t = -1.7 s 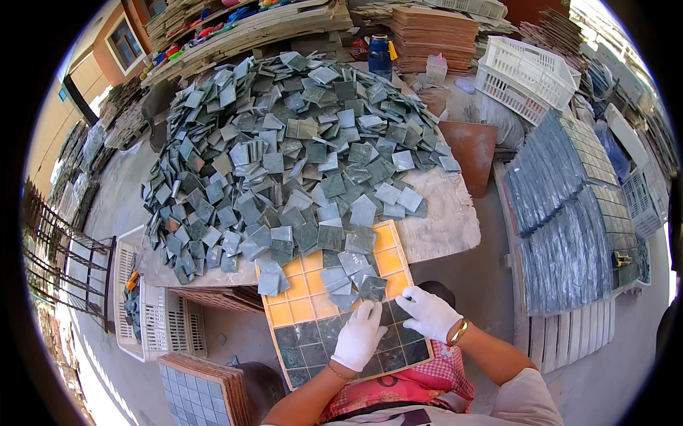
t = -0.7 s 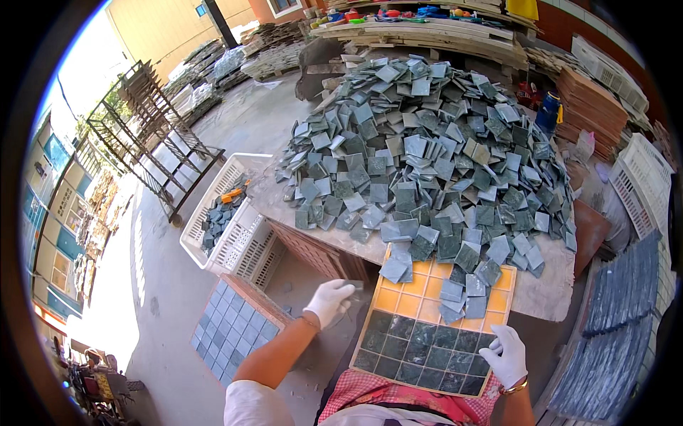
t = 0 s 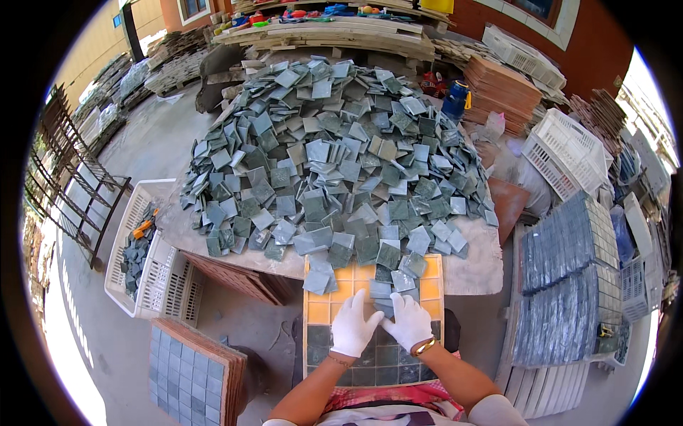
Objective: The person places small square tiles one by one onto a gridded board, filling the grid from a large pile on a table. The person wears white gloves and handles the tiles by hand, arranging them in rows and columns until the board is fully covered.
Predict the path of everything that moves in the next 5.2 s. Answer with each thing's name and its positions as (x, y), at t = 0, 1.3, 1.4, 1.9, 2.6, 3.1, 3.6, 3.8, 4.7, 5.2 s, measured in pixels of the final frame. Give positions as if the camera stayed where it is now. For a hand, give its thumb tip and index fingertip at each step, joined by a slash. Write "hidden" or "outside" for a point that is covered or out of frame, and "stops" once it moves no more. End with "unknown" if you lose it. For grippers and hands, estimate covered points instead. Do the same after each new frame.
gray-green square tile: hidden (370, 288) (372, 287) (368, 293) (365, 307) (366, 310) (365, 309) hidden hidden hidden
gray-green square tile: hidden hidden hidden hidden hidden (385, 269) (383, 270) (389, 264) (345, 309) (342, 312)
gray-green square tile: (316, 282) (316, 282) (316, 282) (316, 282) (316, 282) (316, 282) (316, 282) (316, 282) (319, 286) (319, 312)
left hand: (381, 313)/(362, 291) (376, 302)/(375, 283) (376, 301)/(376, 283) (361, 282)/(361, 278) (364, 316)/(360, 295) (365, 322)/(365, 300) (371, 318)/(372, 296) (370, 320)/(370, 299) (321, 299)/(310, 279) (316, 308)/(315, 298)
right hand: (381, 317)/(396, 298) (410, 307)/(412, 292) (406, 306)/(408, 291) (410, 296)/(407, 291) (387, 308)/(386, 291) (388, 311)/(386, 299) (385, 287)/(388, 271) (385, 280)/(388, 272) (348, 319)/(345, 309) (348, 318)/(346, 308)

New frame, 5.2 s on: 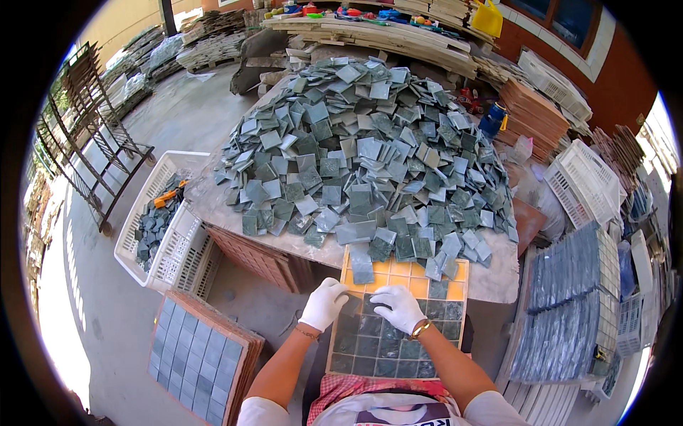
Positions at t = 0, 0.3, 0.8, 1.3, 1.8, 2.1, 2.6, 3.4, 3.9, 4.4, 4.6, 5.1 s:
gray-green square tile: (363, 272) (363, 272) (363, 272) (363, 272) (363, 272) (361, 255) (354, 276) stops
gray-green square tile: hidden hidden hidden hidden (376, 253) (376, 251) (383, 274) (376, 284) (375, 282) hidden hidden hidden
gray-green square tile: hidden hidden hidden hidden hidden hidden hidden hidden (419, 249) (426, 254) (409, 285) (403, 287)
gray-green square tile: hidden hidden hidden hidden hidden hidden hidden hidden hidden (394, 232) (399, 229) (388, 281)
left hand: (347, 298)/(347, 289) (352, 314)/(348, 293) (370, 341)/(359, 306) (376, 312)/(368, 281) (374, 320)/(371, 293) (367, 284)/(364, 264) (355, 266)/(355, 261) (352, 286)/(362, 268) (366, 290)/(366, 270) (400, 258)/(404, 237) (401, 256)/(407, 236) (383, 292)/(388, 269)
right hand: (376, 311)/(375, 302) (376, 316)/(375, 300) (389, 351)/(392, 319) (396, 323)/(409, 290) (396, 329)/(398, 305) (382, 270)/(385, 246) (391, 272)/(388, 266) (381, 293)/(376, 270) (385, 282)/(388, 260) (420, 269)/(426, 247) (406, 296)/(410, 278) (403, 298)/(406, 283)

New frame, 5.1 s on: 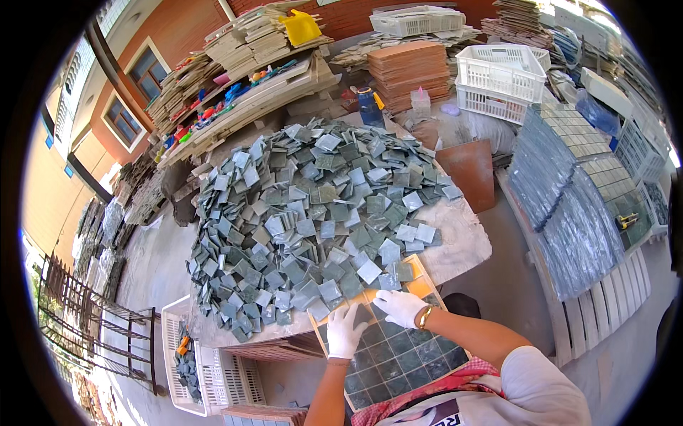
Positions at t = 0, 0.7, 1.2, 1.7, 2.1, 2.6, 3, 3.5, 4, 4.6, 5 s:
gray-green square tile: (390, 282) (388, 281) (395, 282) (398, 281) (398, 294) (399, 298) hidden hidden hidden hidden hidden
gray-green square tile: (403, 272) (403, 272) (410, 257) (419, 280) (419, 287) (419, 290) hidden hidden hidden hidden hidden
gray-green square tile: hidden hidden hidden hidden hidden hidden (368, 267) (383, 275) (379, 275) (371, 282) (372, 284)
gray-green square tile: hidden hidden hidden hidden hidden hidden hidden (406, 264) (392, 270) (391, 276) (394, 276)
left hand: (364, 324)/(355, 305) (397, 308)/(384, 293) (408, 310)/(400, 297) (406, 292)/(389, 278) (401, 303)/(391, 286) (401, 312)/(389, 294) (382, 281)/(366, 270) (382, 271)/(381, 259) (377, 282)/(377, 265) (373, 293)/(365, 277) (376, 296)/(366, 279)
right hand: (387, 318)/(379, 305) (398, 286)/(389, 276) (401, 264)/(406, 251) (414, 277)/(415, 276) (422, 290)/(415, 279) (421, 301)/(412, 285) (400, 290)/(394, 283) (408, 262)/(403, 256) (390, 276)/(380, 260) (397, 286)/(391, 268) (399, 283)/(394, 268)

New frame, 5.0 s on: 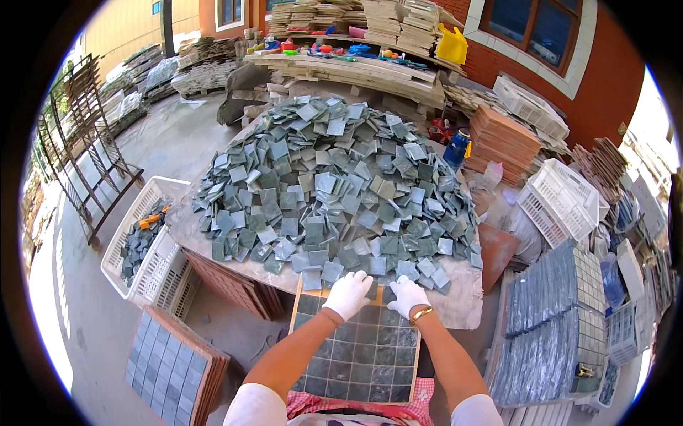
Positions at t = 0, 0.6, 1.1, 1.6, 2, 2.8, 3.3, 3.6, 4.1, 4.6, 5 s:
gray-green square tile: hidden hidden (377, 266) (371, 260) (357, 290) hidden hidden hidden hidden hidden hidden
gray-green square tile: (312, 280) (312, 280) (312, 280) (312, 280) (312, 280) (304, 297) (314, 300) (310, 298) (309, 305) (313, 313) (311, 313)
gray-green square tile: hidden hidden hidden hidden hidden (329, 278) (333, 281) (332, 284) (334, 286) (324, 279) (311, 278)
left hand: (366, 301)/(369, 281) (363, 294)/(369, 275) (359, 301)/(342, 274) (355, 306)/(342, 289) (343, 293)/(342, 282) (307, 309)/(306, 287) (314, 309)/(316, 289) (311, 308)/(313, 288) (310, 317)/(311, 300) (318, 327)/(314, 310) (319, 326)/(315, 310)
right hand: (389, 302)/(393, 287) (394, 296)/(394, 283) (369, 304)/(371, 288) (368, 273)/(374, 244) (358, 300)/(359, 280) (335, 292)/(332, 270) (338, 293)/(342, 287) (339, 294)/(338, 276) (337, 297)/(342, 280) (322, 291)/(330, 273) (321, 273)/(320, 266)

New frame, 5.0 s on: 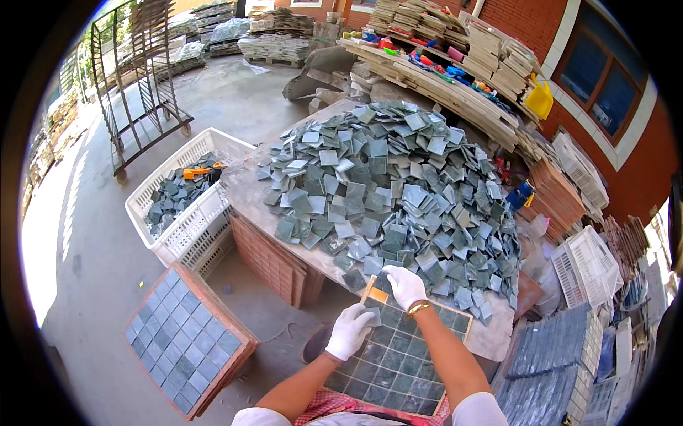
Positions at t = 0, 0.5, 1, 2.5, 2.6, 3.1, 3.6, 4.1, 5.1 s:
gray-green square tile: (371, 317) (375, 317) (442, 235) hidden hidden hidden hidden hidden hidden
left hand: (370, 330)/(373, 314) (367, 329)/(371, 314) (430, 255)/(425, 217) (357, 281)/(357, 267) (362, 298)/(363, 277) (390, 343)/(396, 316) (337, 371)/(338, 345) (286, 350)/(285, 336) (318, 367)/(312, 342)
right hand: (386, 280)/(385, 272) (382, 297)/(383, 283) (408, 370)/(409, 362) (350, 322)/(369, 296) (385, 322)/(407, 300) (375, 385)/(392, 357) (437, 351)/(463, 334) (303, 391)/(300, 358) (367, 402)/(378, 374)

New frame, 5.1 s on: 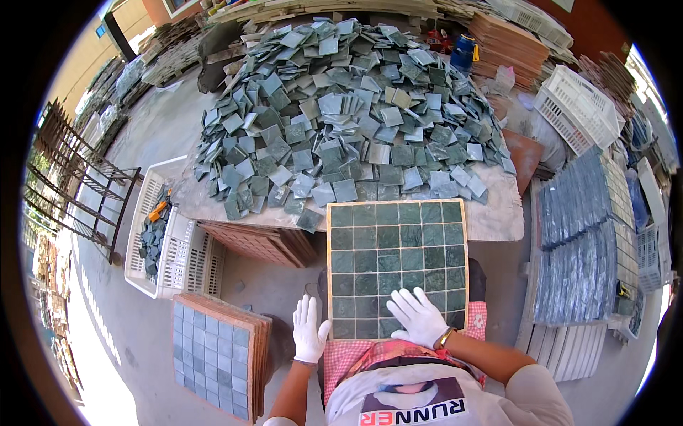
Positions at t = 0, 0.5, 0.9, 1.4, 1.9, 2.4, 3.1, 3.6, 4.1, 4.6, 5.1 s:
dark green square tile: (367, 308) (367, 308) (367, 308) (367, 306) (359, 311) (365, 293) (406, 259) stops
dark green square tile: (412, 259) (412, 259) (412, 259) (412, 259) (410, 260) (414, 260) (461, 273) (429, 264) (380, 298) (366, 307) (366, 307)
left hand: (329, 321)/(312, 300) (298, 308)/(292, 292) (358, 314)/(358, 301) (360, 312)/(360, 300) (362, 318)/(359, 312) (359, 295)/(358, 287) (401, 273)/(405, 252) (409, 275)/(411, 267) (339, 282)/(339, 269) (374, 317)/(367, 287) (374, 322)/(375, 298)
right hand: (393, 336)/(389, 303) (386, 333)/(385, 300) (488, 295)/(494, 284) (478, 283)/(479, 272) (415, 259)/(411, 253) (413, 263)/(415, 255) (465, 274)/(466, 265) (437, 267)/(438, 256) (384, 293)/(380, 285) (407, 272)/(409, 257) (404, 276)/(407, 251)

